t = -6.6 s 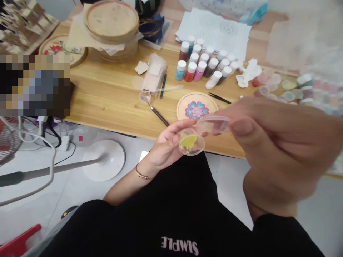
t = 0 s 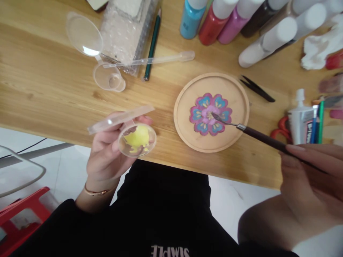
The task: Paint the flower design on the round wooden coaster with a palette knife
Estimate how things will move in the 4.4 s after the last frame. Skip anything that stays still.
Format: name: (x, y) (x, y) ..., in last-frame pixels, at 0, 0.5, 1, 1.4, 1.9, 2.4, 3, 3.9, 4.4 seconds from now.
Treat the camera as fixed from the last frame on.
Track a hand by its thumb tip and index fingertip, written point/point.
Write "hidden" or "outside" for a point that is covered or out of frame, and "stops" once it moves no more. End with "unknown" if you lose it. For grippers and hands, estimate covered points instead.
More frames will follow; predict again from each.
palette knife with dark wooden handle: (273, 143) (289, 134) (309, 122) (288, 125) (283, 126) (286, 127) (284, 128) (281, 128) (278, 129)

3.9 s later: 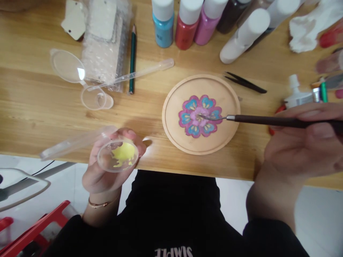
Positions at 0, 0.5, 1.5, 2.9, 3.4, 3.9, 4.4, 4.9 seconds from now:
small clear lidded cup of yellow paint: (119, 155) (119, 155) (125, 152) (155, 160) (157, 167) (157, 164) (157, 167) (155, 172)
palette knife with dark wooden handle: (272, 121) (272, 122) (295, 116) (237, 182) (224, 170) (237, 157) (227, 169) (225, 174)
left hand: (108, 160)/(113, 140) (111, 159)/(115, 140) (111, 164)/(116, 137) (148, 176)/(141, 147) (150, 182)/(147, 153) (148, 181)/(143, 150) (150, 183)/(146, 149) (150, 186)/(147, 156)
right hand: (325, 126)/(314, 118) (330, 129)/(304, 135) outside/(341, 114) unknown

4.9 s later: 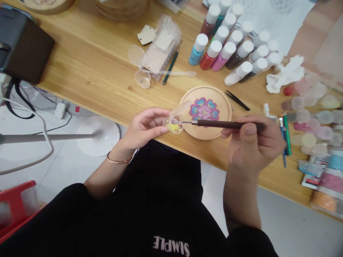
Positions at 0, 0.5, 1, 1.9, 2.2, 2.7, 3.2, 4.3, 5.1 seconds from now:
palette knife with dark wooden handle: (218, 124) (217, 124) (218, 126) (224, 126) (258, 120) (249, 121) stops
left hand: (170, 130)/(170, 115) (169, 130)/(171, 116) (170, 130)/(171, 116) (171, 131)/(172, 116) (170, 129)/(172, 115) (166, 128)/(171, 114) stops
right hand: (248, 122)/(239, 122) (244, 124)/(237, 119) (246, 124)/(239, 122) (253, 125)/(246, 122) (288, 124)/(277, 124) (274, 126)/(271, 124) (274, 124)/(270, 121) (279, 124)/(265, 123) (278, 124)/(261, 124)

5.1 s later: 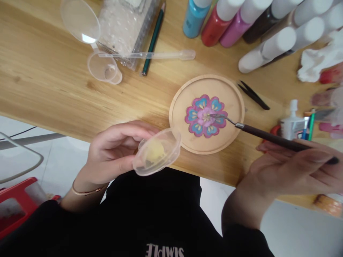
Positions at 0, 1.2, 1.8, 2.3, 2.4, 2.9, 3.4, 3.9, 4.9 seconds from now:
small clear lidded cup of yellow paint: (155, 153) (155, 153) (155, 153) (158, 151) (158, 149) (174, 188) (177, 217) (176, 208) (139, 164)
palette knife with dark wooden handle: (271, 138) (270, 137) (274, 139) (281, 138) (287, 136) (274, 219) outside outside (272, 124)
left hand: (144, 161)/(154, 137) (142, 163)/(152, 137) (144, 161)/(153, 138) (144, 162)/(150, 133) (146, 162)/(148, 130) (163, 200)/(168, 170) (161, 224)/(178, 191) (163, 214)/(183, 180) (125, 156)/(147, 139)
right hand: (331, 158)/(292, 143) (331, 159)/(295, 143) (342, 162)/(299, 145) outside/(309, 148) outside/(315, 149) outside/(334, 243) unknown

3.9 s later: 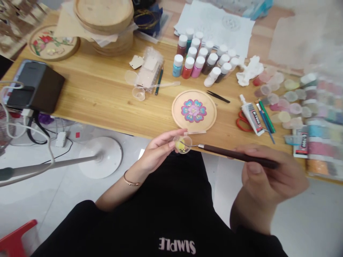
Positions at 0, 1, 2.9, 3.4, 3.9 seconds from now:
small clear lidded cup of yellow paint: (183, 144) (161, 124) (165, 138) (161, 146) (157, 140)
palette knife with dark wooden handle: (227, 153) (224, 102) hidden hidden (257, 137)
left hand: (176, 143)/(184, 131) (154, 122)/(164, 113) (160, 139)/(168, 127) (155, 147)/(164, 132) (149, 140)/(158, 127)
right hand: (242, 159)/(253, 150) (239, 100)/(238, 98) unknown

